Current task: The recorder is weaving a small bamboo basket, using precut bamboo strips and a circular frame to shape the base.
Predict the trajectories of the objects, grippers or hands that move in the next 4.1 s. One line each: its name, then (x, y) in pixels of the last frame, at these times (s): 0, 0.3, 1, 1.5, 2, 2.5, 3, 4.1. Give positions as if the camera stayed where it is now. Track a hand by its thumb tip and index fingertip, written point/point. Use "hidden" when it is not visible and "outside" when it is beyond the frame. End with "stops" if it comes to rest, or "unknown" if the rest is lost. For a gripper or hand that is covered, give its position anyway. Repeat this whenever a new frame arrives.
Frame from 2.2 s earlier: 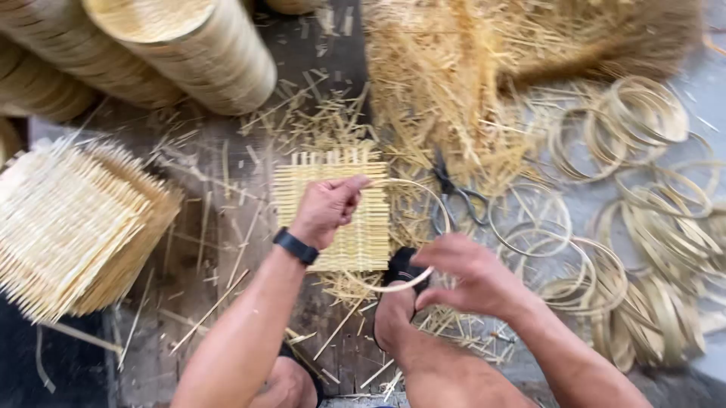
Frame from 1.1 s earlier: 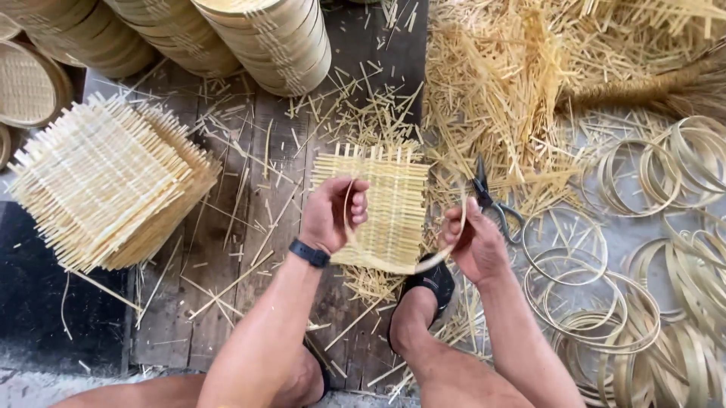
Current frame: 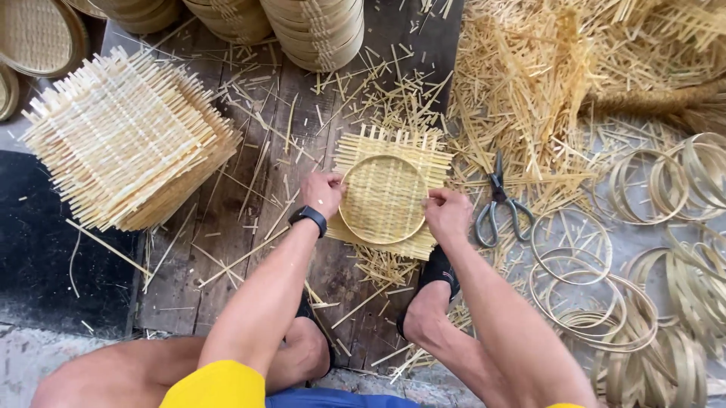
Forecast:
thin bamboo hoop: (385, 199) (386, 200) (381, 200) (389, 200) (403, 198) (403, 197) (388, 217) (393, 220)
woven bamboo mat (basket base): (387, 193) (387, 193) (387, 193) (387, 193) (414, 187) (419, 180) (389, 215) (401, 228)
left hand: (335, 181)/(341, 177) (345, 193)/(340, 187) (339, 189)/(335, 183) (357, 183)/(350, 167) (409, 156)/(408, 151) (403, 157)/(403, 152) (398, 163)/(390, 167) (409, 236)/(407, 193)
right hand: (425, 201)/(431, 194) (430, 199)/(436, 195) (425, 205)/(428, 200) (431, 203)/(438, 197) (368, 227)/(379, 195) (382, 234)/(387, 198) (406, 171)/(404, 177) (492, 247)/(510, 236)

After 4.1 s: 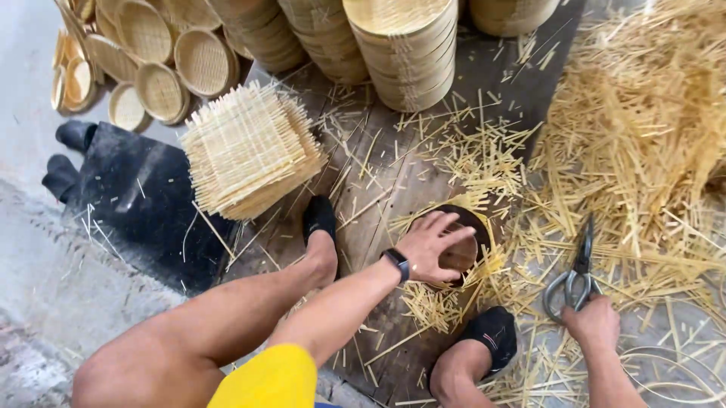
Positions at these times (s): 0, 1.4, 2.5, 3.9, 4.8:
large metal scissors: (579, 272) (514, 265) (522, 272) (514, 259) (514, 255)
left hand: (461, 265)/(467, 223) (468, 278)/(474, 224) (447, 276)/(474, 234) (448, 275)/(472, 227) (462, 276)/(475, 227)
right hand: (564, 308)/(592, 304) (512, 280)/(546, 283) (531, 284)/(548, 278) (512, 275)/(545, 271) (508, 272)/(542, 264)

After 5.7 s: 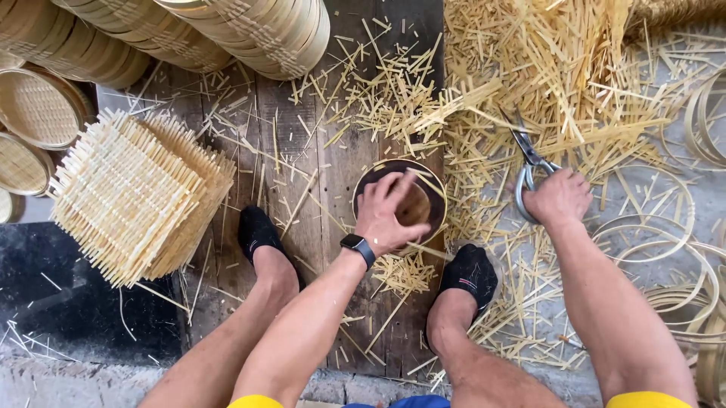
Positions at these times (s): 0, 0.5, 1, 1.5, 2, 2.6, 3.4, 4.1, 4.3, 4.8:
thin bamboo hoop: (399, 203) (416, 213) (411, 209) (418, 205) (416, 194) (381, 193) (386, 185) (391, 192) (388, 186) (390, 179)
woven bamboo mat (basket base): hidden hidden hidden hidden hidden (381, 193) (386, 185) (391, 192) (388, 186) (390, 179)
dark round wooden mold: (399, 203) (417, 214) (412, 211) (417, 204) (418, 198) (463, 217) (491, 227) (487, 226) (489, 224) (493, 219)
left hand: (420, 235)/(425, 185) (429, 166)/(422, 165) (376, 194)/(373, 189) (378, 212)/(382, 210) (384, 216)/(381, 209) (331, 185)/(343, 183) (327, 163)/(326, 162) (347, 182)/(349, 181) (338, 181)/(343, 179) (371, 233)/(391, 213)
right hand: (507, 182)/(562, 177) (453, 204)/(452, 204) (452, 223)/(451, 224) (451, 227)/(445, 231) (450, 212)/(482, 195) (488, 232)/(475, 208) (527, 223)/(501, 214) (523, 226)/(500, 225) (526, 224)/(503, 221) (531, 220)/(508, 215)

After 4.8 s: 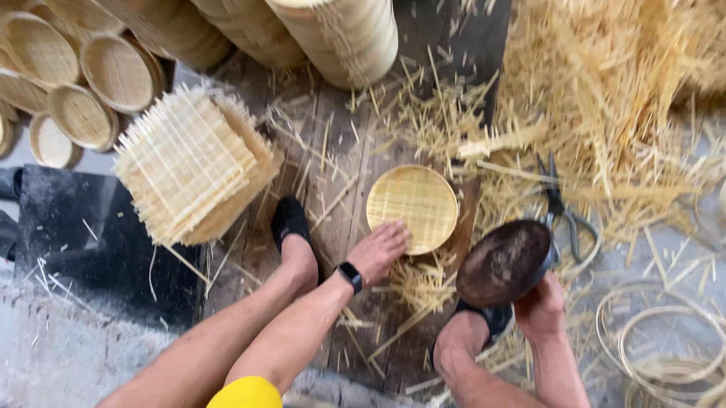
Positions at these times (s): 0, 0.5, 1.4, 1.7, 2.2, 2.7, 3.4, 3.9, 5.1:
thin bamboo hoop: (412, 210) outside outside outside outside outside hidden hidden hidden
woven bamboo mat (basket base): (412, 210) outside outside stops
dark round wooden mold: (505, 263) (513, 259) (442, 209) (446, 218) (412, 204) (412, 204) hidden hidden hidden
square woven bamboo mat: hidden hidden hidden (179, 161) (124, 125) (192, 159) (420, 204) (426, 205) (393, 210)
left hand: (386, 256)/(408, 241) (317, 8)/(335, 6) (273, 79)/(244, 24) (216, 211)/(196, 178) (116, 156)/(120, 166) (239, 213)/(211, 175) (377, 256)/(397, 239) (384, 214)/(379, 208) (442, 185)/(457, 189)
right hand: (542, 271)/(519, 262) (552, 263)/(531, 249) (467, 223)/(467, 216) (482, 231)/(476, 220) (475, 228)/(465, 225) (479, 233)/(469, 232) (475, 216)/(466, 215) (461, 227)/(467, 217) (492, 209)/(497, 171)

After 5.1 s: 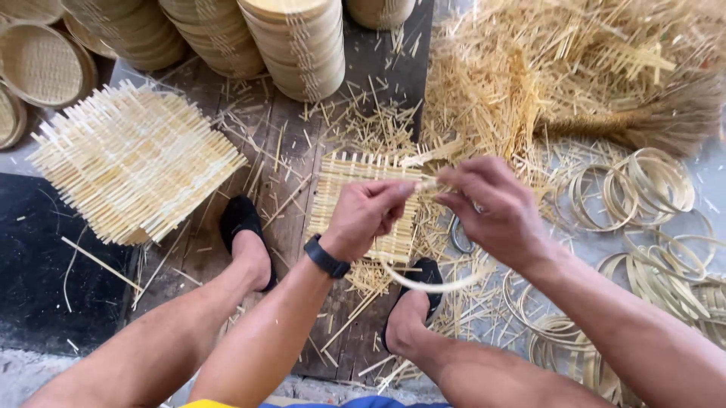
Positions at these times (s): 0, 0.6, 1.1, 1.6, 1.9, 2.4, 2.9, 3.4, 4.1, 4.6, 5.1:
square woven bamboo mat: (363, 206) (363, 206) (363, 206) (363, 206) (363, 206) (363, 206) (363, 206) (363, 206) (366, 175) (372, 168) (358, 173)
thin bamboo hoop: (437, 236) (432, 256) (400, 225) (384, 208) (375, 208) (369, 224) (371, 226) (369, 227) (376, 214) (378, 212) (369, 221)
left hand: (404, 187)/(412, 192) (386, 158)/(389, 203) (362, 165)/(360, 185) (334, 169)/(331, 190) (326, 176)/(327, 185) (329, 211)/(325, 212) (335, 218)/(328, 212) (331, 221)/(326, 217) (368, 179)/(374, 173) (372, 180)/(376, 172) (369, 185)/(371, 187)
right hand: (445, 201)/(448, 172) (405, 193)/(410, 180) (449, 178)/(453, 209) (445, 184)/(448, 213) (415, 202)/(415, 202) (407, 219)/(411, 216) (410, 226)/(415, 223) (406, 228)/(412, 224) (349, 257)/(348, 214) (354, 246)/(349, 212) (376, 197)/(379, 174)

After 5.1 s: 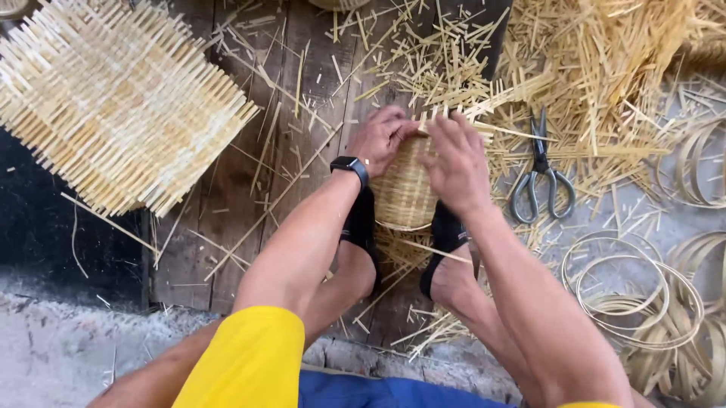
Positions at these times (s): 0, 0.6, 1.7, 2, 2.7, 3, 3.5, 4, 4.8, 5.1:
dark round wooden mold: hidden hidden (432, 196) (423, 197) (420, 196) (420, 200) (422, 198) (422, 200) (419, 201) (417, 204)
large metal scissors: (541, 169) (541, 169) (522, 228) (460, 253) (471, 201) (470, 197) (470, 193) (467, 193) (460, 191) (459, 190)
square woven bamboo mat: (411, 176) (416, 201) (517, 233) (489, 223) (480, 223) (479, 223) (498, 221) (494, 221) (494, 223) (480, 223)
thin bamboo hoop: (408, 181) (410, 187) (432, 196) (423, 197) (420, 196) (420, 200) (422, 198) (422, 200) (419, 201) (417, 204)
left hand: (413, 130)/(416, 127) (411, 133)/(399, 137) (431, 223)/(451, 173) (423, 226)/(444, 175) (427, 221)/(435, 161) (420, 227)/(442, 171) (429, 231)/(451, 172) (441, 229)/(437, 166) (438, 234)/(426, 165) (428, 237)/(437, 176)
right hand: (422, 154)/(431, 122) (506, 127)/(487, 130) (507, 252)/(512, 259) (479, 250)/(473, 250) (494, 224)/(508, 218) (492, 209)/(509, 207) (494, 205)/(508, 200) (494, 213)/(508, 206) (489, 205)/(500, 199) (489, 211)/(510, 179)

